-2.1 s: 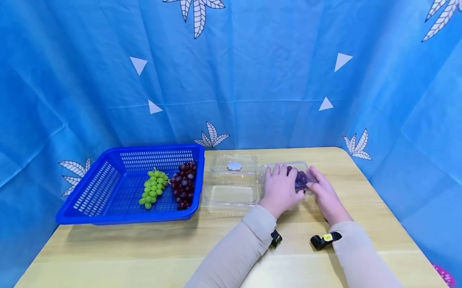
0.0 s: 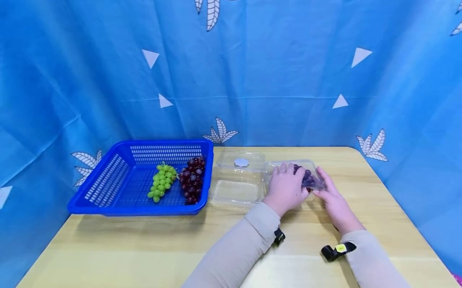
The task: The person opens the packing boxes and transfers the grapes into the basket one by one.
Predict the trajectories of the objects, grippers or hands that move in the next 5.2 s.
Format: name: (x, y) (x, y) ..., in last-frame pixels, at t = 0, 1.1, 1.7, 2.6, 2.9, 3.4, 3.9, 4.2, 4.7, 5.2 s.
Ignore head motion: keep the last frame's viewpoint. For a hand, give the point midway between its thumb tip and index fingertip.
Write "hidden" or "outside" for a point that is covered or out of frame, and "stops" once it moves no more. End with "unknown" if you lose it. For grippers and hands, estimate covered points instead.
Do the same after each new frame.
bunch of dark red grapes: (302, 178) (302, 178) (302, 178) (302, 178) (302, 178) (301, 187) (301, 187) (302, 183) (301, 168) (292, 150)
left hand: (305, 179) (300, 173) (294, 177) (278, 145) (295, 160) (297, 185) (295, 184) (296, 179) (295, 164) (285, 145)

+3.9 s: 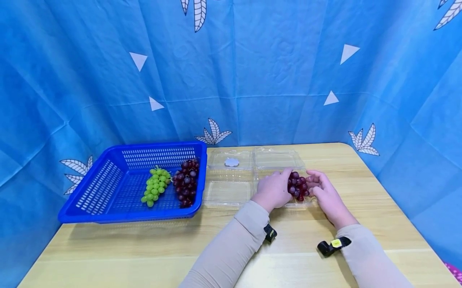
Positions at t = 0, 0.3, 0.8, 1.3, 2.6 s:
bunch of dark red grapes: (295, 186) (296, 182) (294, 167) (283, 150) (132, 146)
left hand: (290, 182) (291, 177) (289, 163) (277, 144) (129, 135)

